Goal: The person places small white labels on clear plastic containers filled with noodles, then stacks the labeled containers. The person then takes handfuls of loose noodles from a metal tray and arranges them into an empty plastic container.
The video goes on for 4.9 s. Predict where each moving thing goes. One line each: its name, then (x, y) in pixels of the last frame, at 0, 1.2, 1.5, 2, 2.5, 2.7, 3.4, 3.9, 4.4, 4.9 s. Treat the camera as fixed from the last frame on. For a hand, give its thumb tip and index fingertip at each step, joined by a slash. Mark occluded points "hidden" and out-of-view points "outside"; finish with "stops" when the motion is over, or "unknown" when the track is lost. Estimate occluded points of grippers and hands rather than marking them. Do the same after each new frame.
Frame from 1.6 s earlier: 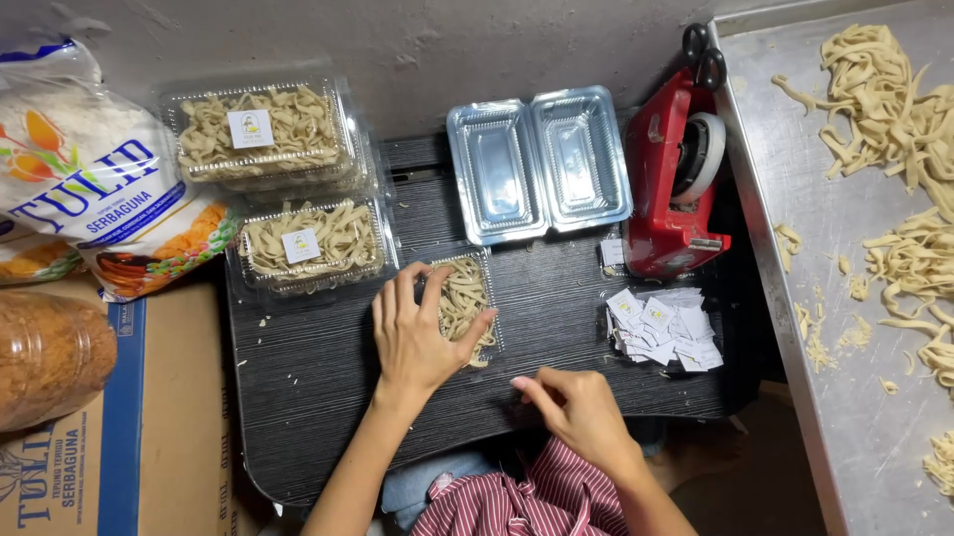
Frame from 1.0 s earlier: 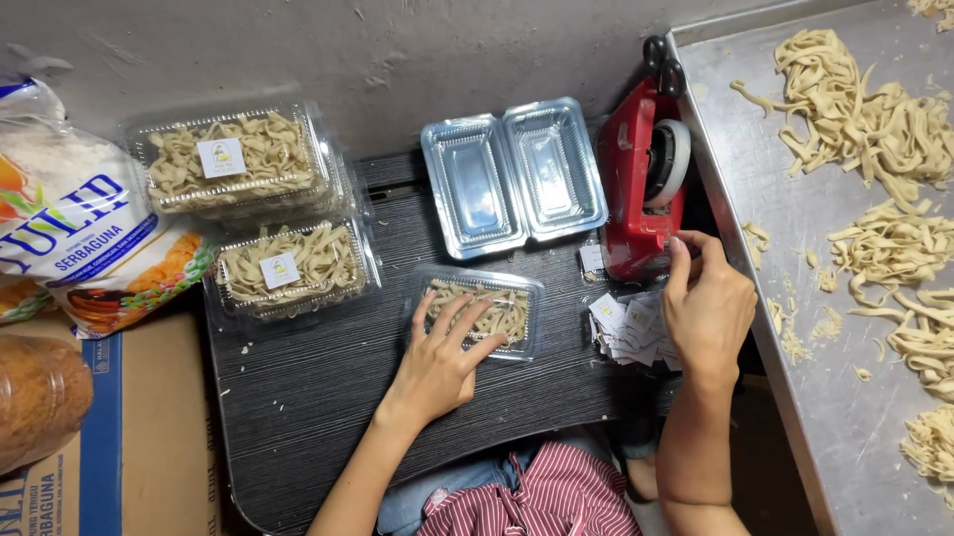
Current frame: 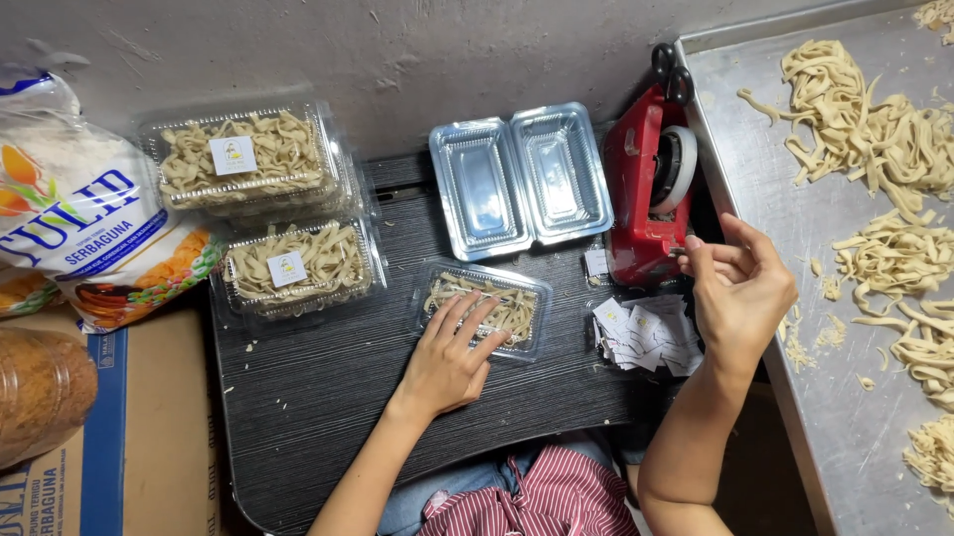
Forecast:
clear plastic container of noodles: (481, 311) (483, 308) (483, 309) (482, 310) (482, 312) (469, 307) (459, 302) stops
left hand: (481, 357)/(508, 333) (479, 352)/(507, 332) (480, 350)/(507, 333) (479, 351)/(508, 333) (482, 353)/(503, 337) (494, 349)/(491, 336) (490, 339)/(477, 328) stops
right hand: (693, 236)/(721, 216) (679, 260)/(672, 261) (681, 260)/(676, 264) (681, 258)/(675, 262) (686, 264)/(681, 268) (662, 291)/(651, 292) (528, 338)/(522, 348) (524, 336)/(522, 345) (521, 332)/(522, 330) (522, 352)/(527, 342)

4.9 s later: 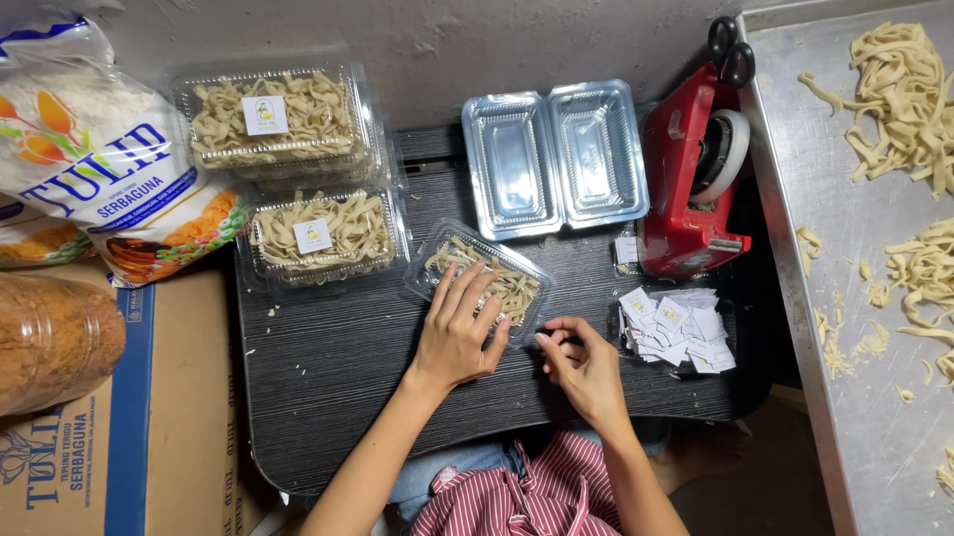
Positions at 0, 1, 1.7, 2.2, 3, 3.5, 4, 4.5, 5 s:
clear plastic container of noodles: (481, 283) (483, 282) (471, 302) (519, 314) (520, 298) stops
small white label: hidden hidden hidden (676, 316) (685, 320) (671, 335) (573, 308) (519, 298) (487, 283)
left hand: (509, 318)/(496, 306) (532, 331)/(527, 306) (543, 334)/(518, 286) (504, 374)/(556, 357) (556, 345)/(582, 335) (656, 337)/(659, 327) (558, 318)/(563, 317) (515, 321)/(508, 316) (489, 293)/(482, 288)
right hand: (540, 339)/(545, 329) (549, 322)/(537, 324) (573, 369)/(570, 369) (664, 332)/(694, 312) (692, 333)/(705, 321) (664, 347)/(682, 323) (722, 258)/(742, 239) (720, 223)/(729, 231) (734, 226)/(764, 203)

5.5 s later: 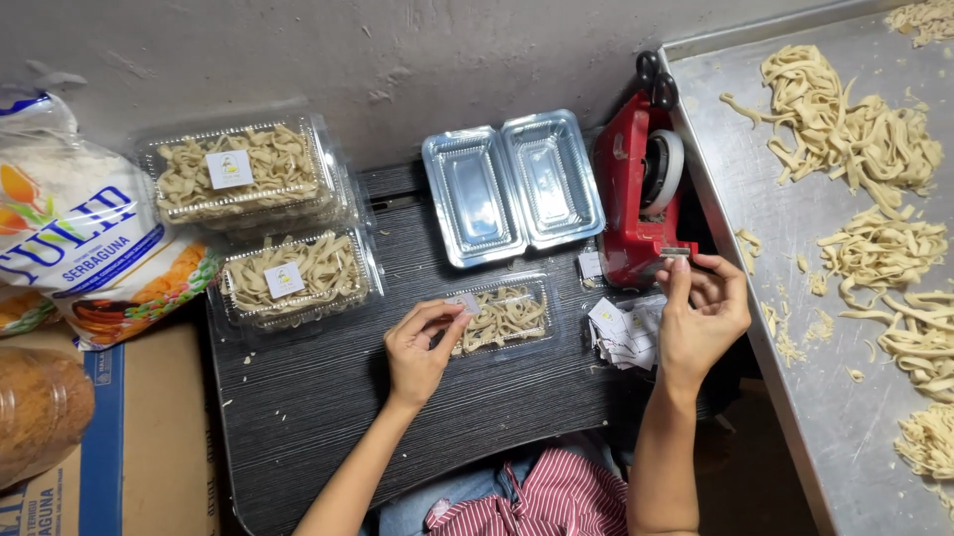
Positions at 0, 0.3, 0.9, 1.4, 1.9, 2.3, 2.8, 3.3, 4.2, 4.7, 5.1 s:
small white label: (465, 305) (467, 307) (470, 308) (469, 309) (475, 318) (481, 332) (484, 339) (487, 338) (489, 337) (492, 316) (490, 318)
left hand: (469, 318)/(463, 308) (471, 320)/(465, 312) (473, 321)/(468, 314) (473, 322)/(467, 315) (469, 324)/(468, 314) (475, 331)/(474, 300) (476, 331)/(474, 305) (482, 335)/(481, 312) (480, 337)/(480, 332) (492, 335)/(491, 323) (496, 342)/(493, 322)
right hand: (685, 257)/(698, 255) (688, 273)/(680, 269) (667, 263)/(665, 266) (681, 263)/(673, 272) (589, 310)/(580, 310) (499, 340)/(499, 342) (496, 342)/(499, 348) (495, 340)/(501, 347) (492, 348)/(512, 303) (505, 302)/(515, 270) (505, 311)/(500, 279)

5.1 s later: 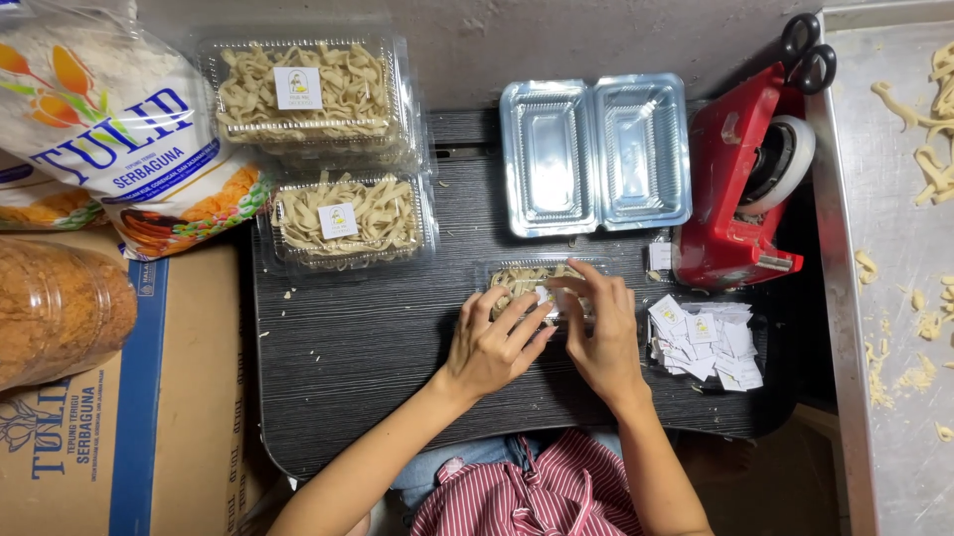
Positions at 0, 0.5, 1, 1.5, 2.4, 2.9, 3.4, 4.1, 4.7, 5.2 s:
clear plastic container of noodles: (544, 293) (552, 297) (546, 302) (360, 222) (315, 211) (339, 209) (344, 210) (322, 212) stops
small white label: (547, 301) (553, 301) (548, 310) (356, 228) (304, 215) (335, 212) (341, 212) (319, 211) stops
left hand: (548, 327)/(549, 306) (537, 315)/(529, 290) (512, 310)/(502, 295) (297, 284)/(297, 271) (270, 281)/(224, 254) (288, 262)/(240, 234) (290, 257)/(244, 238) (289, 275)/(218, 265) (344, 318)/(285, 311) (492, 223)/(491, 192)
right hand: (564, 296)/(568, 262) (591, 301)/(615, 268) (568, 320)/(616, 283) (418, 273)/(430, 218) (372, 261)/(418, 190) (422, 242)/(437, 199) (436, 272)/(448, 203) (402, 265)/(430, 203) (519, 207)/(515, 200) (502, 222)/(526, 195)

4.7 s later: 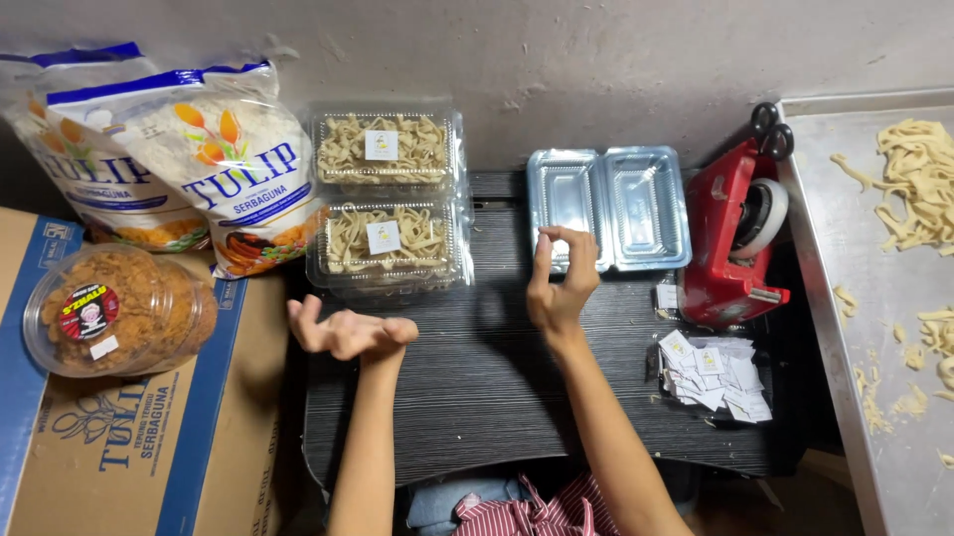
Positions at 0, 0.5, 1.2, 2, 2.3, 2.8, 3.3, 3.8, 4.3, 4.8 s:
empty clear plastic clamshell container: (608, 210) (608, 211) (613, 210) (612, 209) (613, 209) (612, 208) (625, 205) (567, 293) (607, 348) (580, 360)
left hand: (396, 321)/(349, 313) (520, 255)/(518, 231) (540, 263)/(539, 230) (518, 255)/(536, 239) (522, 254)/(540, 235) (520, 254)/(541, 237) (597, 313)/(598, 257) (580, 316)/(527, 246) (523, 328)/(524, 314) (541, 395)/(520, 361)
right hand: (543, 237)/(541, 232) (527, 256)/(547, 234) (567, 245)/(562, 232) (538, 255)/(546, 237) (540, 252)/(548, 235) (552, 250)/(552, 233) (623, 261)/(651, 258) (634, 339)/(650, 342) (671, 390)/(675, 382) (552, 372)/(549, 326)

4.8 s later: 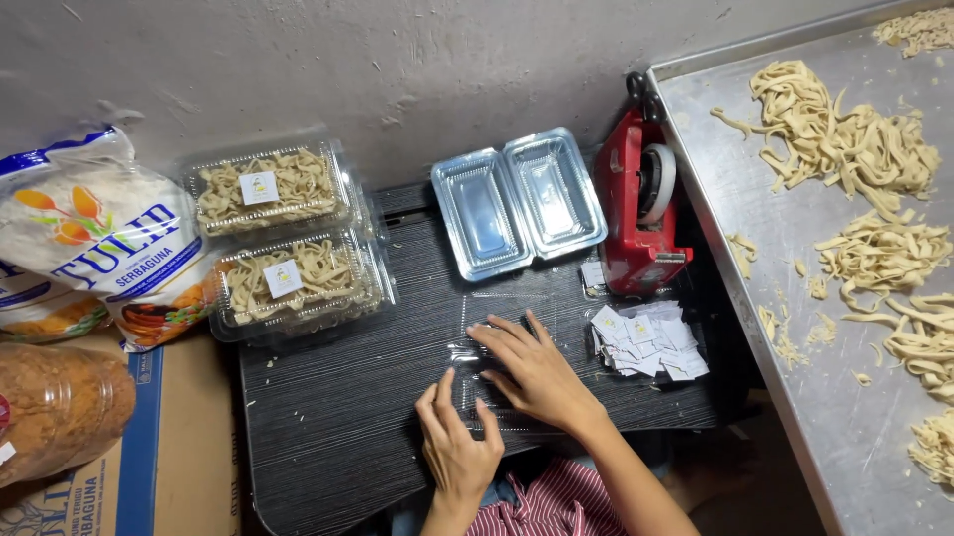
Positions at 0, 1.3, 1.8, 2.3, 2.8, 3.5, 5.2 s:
empty clear plastic clamshell container: (510, 357) (515, 357) (519, 359) (520, 319) (519, 320) (520, 319) (534, 338)
left hand: (475, 401)/(448, 372) (561, 437)/(511, 390) (559, 447)/(521, 402) (546, 368)/(510, 338) (552, 381)/(514, 344) (556, 378)/(517, 339) (847, 374)/(873, 341)
right hand: (483, 376)/(470, 331) (551, 341)/(553, 310) (562, 336)/(576, 266) (573, 257)/(560, 238) (576, 280)/(588, 224) (569, 341)/(552, 318) outside

